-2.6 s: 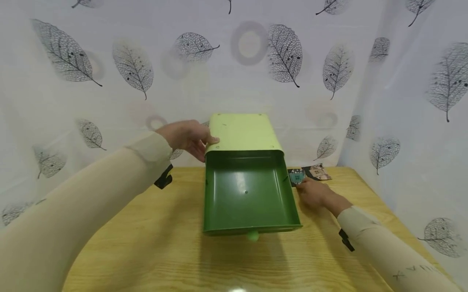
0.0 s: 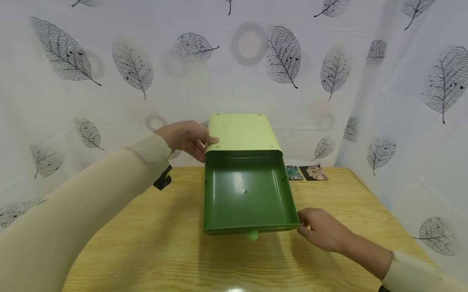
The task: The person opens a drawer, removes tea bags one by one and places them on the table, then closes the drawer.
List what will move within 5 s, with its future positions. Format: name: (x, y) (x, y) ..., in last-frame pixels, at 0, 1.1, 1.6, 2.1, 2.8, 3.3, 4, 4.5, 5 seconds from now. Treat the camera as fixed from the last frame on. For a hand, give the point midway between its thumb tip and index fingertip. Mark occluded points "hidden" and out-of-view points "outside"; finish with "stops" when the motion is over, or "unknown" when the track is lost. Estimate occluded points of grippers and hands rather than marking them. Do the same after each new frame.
green drawer with round knob: (248, 195) (248, 194) (248, 194) (248, 189) (247, 177) (246, 171) (244, 161) stops
left hand: (213, 142) (214, 143) (213, 143) (213, 143) (213, 143) (213, 143) (213, 143) (208, 145) (211, 169)
right hand: (294, 226) (249, 243) (248, 242) (249, 228) (245, 201) (244, 189) (241, 168) (242, 166) (246, 184)

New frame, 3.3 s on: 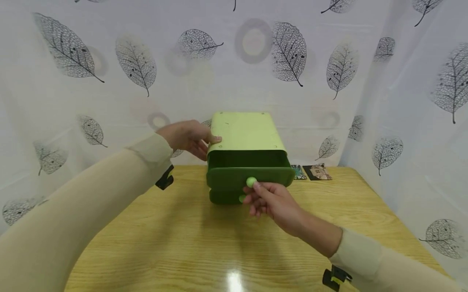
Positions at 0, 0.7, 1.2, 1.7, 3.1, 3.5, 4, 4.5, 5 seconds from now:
green drawer with round knob: (249, 170) (247, 160) stops
green drawer with round knob: hidden (239, 179) (239, 179) (239, 179) (246, 185) (246, 187) (248, 189) (248, 193) (249, 197)
left hand: (216, 141) (217, 141) (211, 144) (214, 168) stops
right hand: (247, 188) (245, 167) (245, 165) (250, 184) (244, 198) (243, 203) (246, 209) (247, 216) (247, 223)

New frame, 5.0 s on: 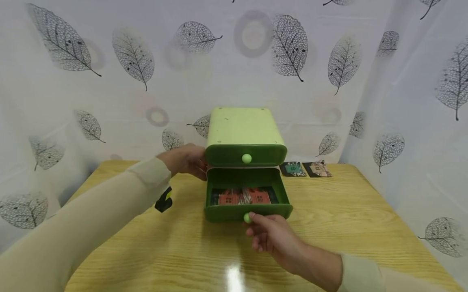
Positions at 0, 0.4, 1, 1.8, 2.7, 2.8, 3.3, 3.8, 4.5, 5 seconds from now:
green drawer with round knob: (246, 195) (248, 200) (247, 205) (247, 209) (247, 207) stops
red and black tea bag: (260, 196) (260, 196) (260, 196) (260, 196) (260, 196) (260, 196) (260, 196) (260, 196) (260, 196) (257, 217)
right hand: (245, 221) (247, 232) (247, 246) (248, 257) (248, 252) (247, 250) (248, 243) (239, 260) (255, 203) (252, 215)

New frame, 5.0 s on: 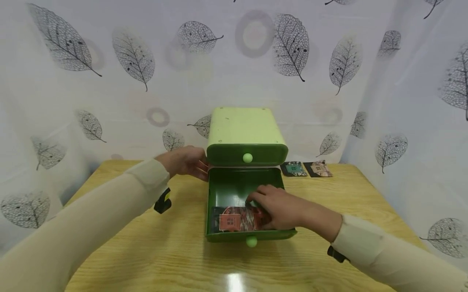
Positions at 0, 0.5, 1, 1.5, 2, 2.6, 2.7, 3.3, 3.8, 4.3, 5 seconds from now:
red and black tea bag: (258, 219) (256, 219) (263, 213) (271, 193) (299, 176) (327, 197) (331, 203) (329, 212) (322, 206) (322, 193) (321, 183)
right hand: (253, 216) (253, 218) (255, 203) (268, 179) (300, 160) (316, 184) (317, 189) (315, 195) (318, 221) (320, 205) (319, 191)

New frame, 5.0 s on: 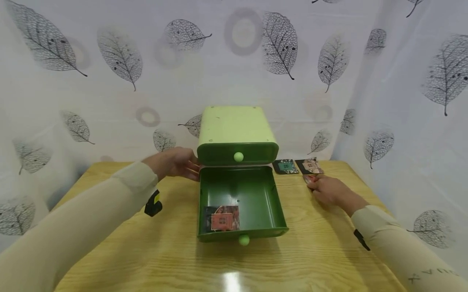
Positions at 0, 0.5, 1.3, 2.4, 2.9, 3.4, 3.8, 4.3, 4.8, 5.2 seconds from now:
red and black tea bag: (222, 220) (222, 220) (222, 220) (226, 219) (238, 202) (270, 181) (295, 175) (300, 177) (295, 193) (292, 194)
right hand: (310, 188) (312, 179) (245, 207) (229, 215) (248, 191) (278, 168) (305, 162) (310, 166) (300, 183) (301, 182)

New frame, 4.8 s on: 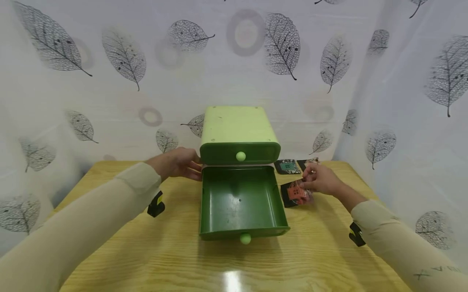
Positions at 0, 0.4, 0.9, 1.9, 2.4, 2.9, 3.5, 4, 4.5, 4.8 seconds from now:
red and black tea bag: (296, 193) (294, 194) (291, 194) (289, 184) stops
right hand: (302, 183) (303, 182) (293, 201) (293, 185) (298, 229) (285, 269) (241, 252) (238, 244) (240, 233) (240, 226)

